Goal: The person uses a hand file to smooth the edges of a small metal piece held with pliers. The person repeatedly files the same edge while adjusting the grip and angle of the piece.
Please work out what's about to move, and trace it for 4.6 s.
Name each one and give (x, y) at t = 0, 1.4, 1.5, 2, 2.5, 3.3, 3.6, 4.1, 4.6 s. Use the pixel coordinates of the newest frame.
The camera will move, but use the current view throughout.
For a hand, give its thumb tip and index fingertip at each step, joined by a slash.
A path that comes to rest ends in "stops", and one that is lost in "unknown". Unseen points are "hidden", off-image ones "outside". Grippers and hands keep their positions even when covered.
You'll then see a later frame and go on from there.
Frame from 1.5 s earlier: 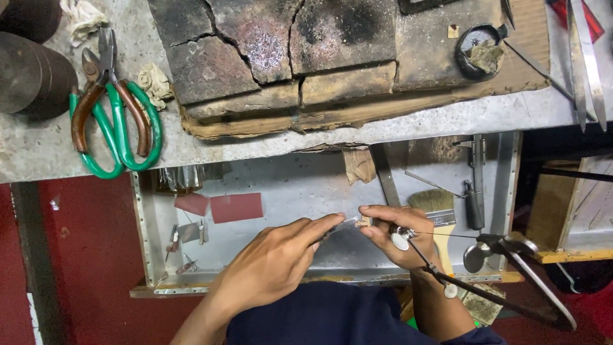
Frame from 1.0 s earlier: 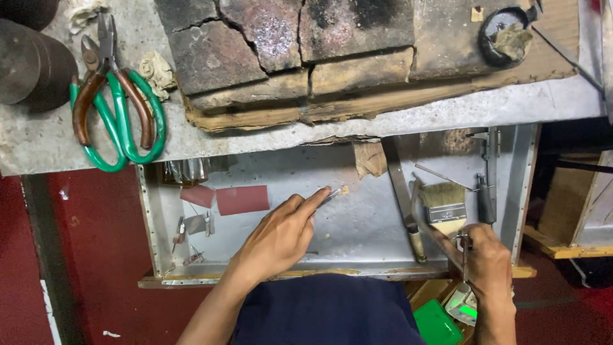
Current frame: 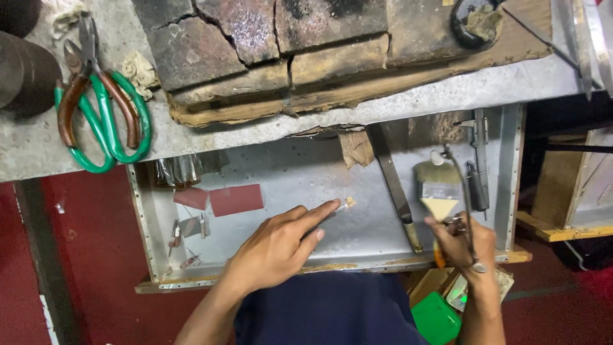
jeweler's saw: (466, 211) (508, 239) (509, 240) (509, 251) (511, 253) (512, 252) (511, 241) (515, 219) (516, 213)
small gold metal piece: (350, 201) (355, 196) (355, 196) (352, 196) (351, 201) (352, 198) (355, 195) (364, 196) (367, 197)
left hand: (319, 232)/(336, 199) (304, 232)/(326, 194) (306, 231)/(328, 195) (312, 230)/(332, 194) (317, 229)/(341, 198) (315, 232)/(339, 194) (315, 231)/(338, 193) (313, 239)/(334, 202) (312, 240)/(334, 203)
right hand: (428, 225)/(450, 241) (355, 207)/(361, 187) (354, 207)/(360, 187) (353, 207)/(358, 187) (352, 211)/(357, 191) (355, 209)/(359, 191) (358, 206)/(363, 190) (362, 204)/(368, 187) (366, 207)/(370, 188)

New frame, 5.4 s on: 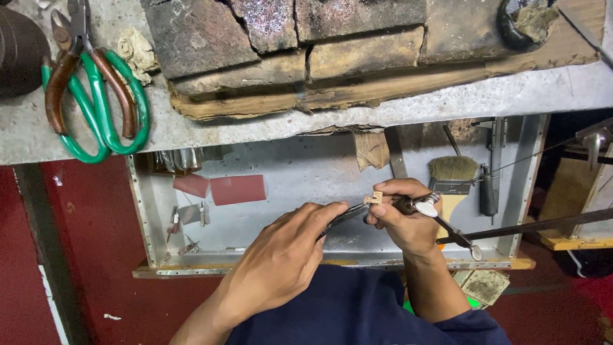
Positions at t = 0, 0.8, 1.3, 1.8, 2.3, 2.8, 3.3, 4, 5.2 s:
jeweler's saw: (536, 226) (537, 217) (542, 219) (536, 242) (532, 233) (531, 243) (413, 185) (397, 199) (367, 188)
small steel pliers: (349, 212) (348, 212) (349, 212) (352, 212) (361, 194) (349, 180) (319, 198) hidden hidden
small gold metal piece: (374, 198) (375, 200) (371, 204) (371, 202) (376, 188) (363, 169) stops
left hand: (320, 242)/(344, 205) (318, 241)/(343, 206) (321, 242)/(347, 203) (327, 239)/(351, 202) (333, 221)/(358, 183) (328, 208)/(349, 166) (325, 210)/(354, 169) (320, 211)/(355, 173) (317, 211)/(354, 174)
right hand: (373, 209)/(380, 190) (378, 203)/(373, 188) (381, 208)/(369, 191) (368, 214)/(374, 190) (372, 201)/(374, 178) (389, 199)/(391, 170) (378, 210)/(366, 198) (379, 222)/(371, 194) (368, 207)/(366, 184)

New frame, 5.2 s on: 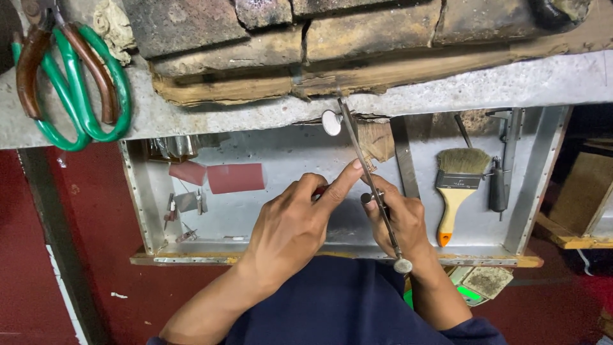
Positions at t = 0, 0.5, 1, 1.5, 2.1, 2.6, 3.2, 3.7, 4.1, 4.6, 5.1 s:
jeweler's saw: (370, 182) (368, 178) (365, 179) (367, 181) (367, 175) (489, 246) (564, 219) (530, 249) (509, 224) (406, 185) (401, 185)
small steel pliers: hidden hidden hidden hidden hidden (353, 187) (364, 239) (372, 225) (370, 202) (366, 174) (368, 173)
small gold metal piece: (370, 167) (369, 166) (367, 167) (368, 165) (369, 172) (370, 178) (390, 239) (384, 219) (382, 197) (376, 167) (378, 168)
left hand: (316, 205)/(355, 168) (312, 207)/(354, 167) (310, 206)/(353, 167) (312, 208)/(354, 166) (312, 205)/(356, 167) (337, 210)/(355, 171) (338, 259)/(369, 227) (335, 255)/(371, 218) (343, 233)/(370, 193) (340, 204)/(363, 161) (331, 197)/(362, 164)
right hand: (370, 202)/(369, 178) (371, 200)/(369, 177) (370, 202)/(370, 178) (370, 204)/(368, 181) (368, 193)/(366, 173) (365, 197)/(387, 179) (391, 240)/(385, 228) (381, 225)/(381, 202) (392, 192)/(384, 181) (377, 195)/(373, 171) (375, 190)/(375, 178)

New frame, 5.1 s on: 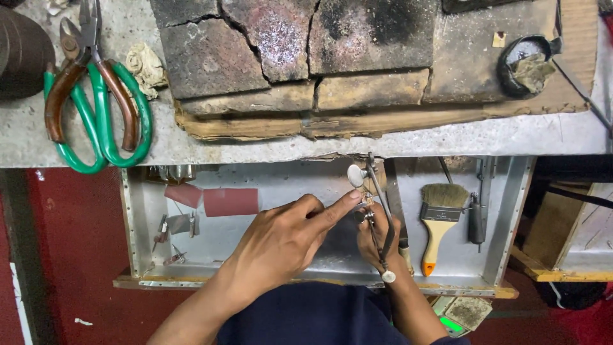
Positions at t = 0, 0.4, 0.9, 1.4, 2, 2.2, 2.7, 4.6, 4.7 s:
jeweler's saw: (388, 216) (393, 218) (391, 219) (388, 216) (376, 215) (376, 215) (373, 220) (380, 228) (381, 227)
right hand: (364, 220)/(363, 207) (363, 217)/(364, 193) (359, 220)/(358, 190) (359, 213)/(356, 187) (358, 214)/(358, 194) (358, 214)/(358, 192) (359, 214)/(360, 193) (373, 219)/(367, 211) (364, 214)/(363, 201)

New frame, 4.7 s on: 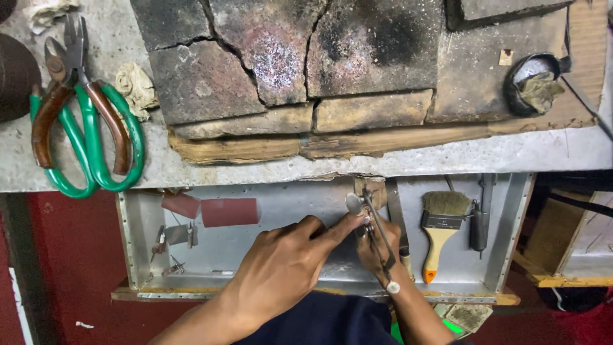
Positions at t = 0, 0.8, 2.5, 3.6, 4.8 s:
right hand: (365, 221)/(364, 208) (366, 228)/(359, 223) (362, 222)/(362, 224) (363, 215)/(359, 206) (374, 225)/(364, 219)

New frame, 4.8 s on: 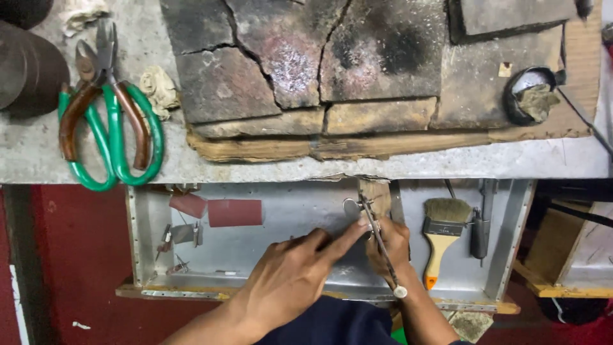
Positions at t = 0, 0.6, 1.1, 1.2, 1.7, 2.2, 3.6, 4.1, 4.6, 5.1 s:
jeweler's saw: (380, 244) (379, 225) (385, 226) (390, 225) (389, 229) (389, 239) (389, 238) (385, 237) (377, 229) (371, 225)
right hand: (376, 230)/(366, 224) (368, 220)/(362, 210) (372, 222)/(365, 222) (370, 221)/(365, 215) (369, 220)/(369, 224) (369, 228)/(364, 223) (371, 228)/(366, 229) (373, 232)/(368, 233) (368, 223)/(359, 211) (367, 220)/(373, 234)

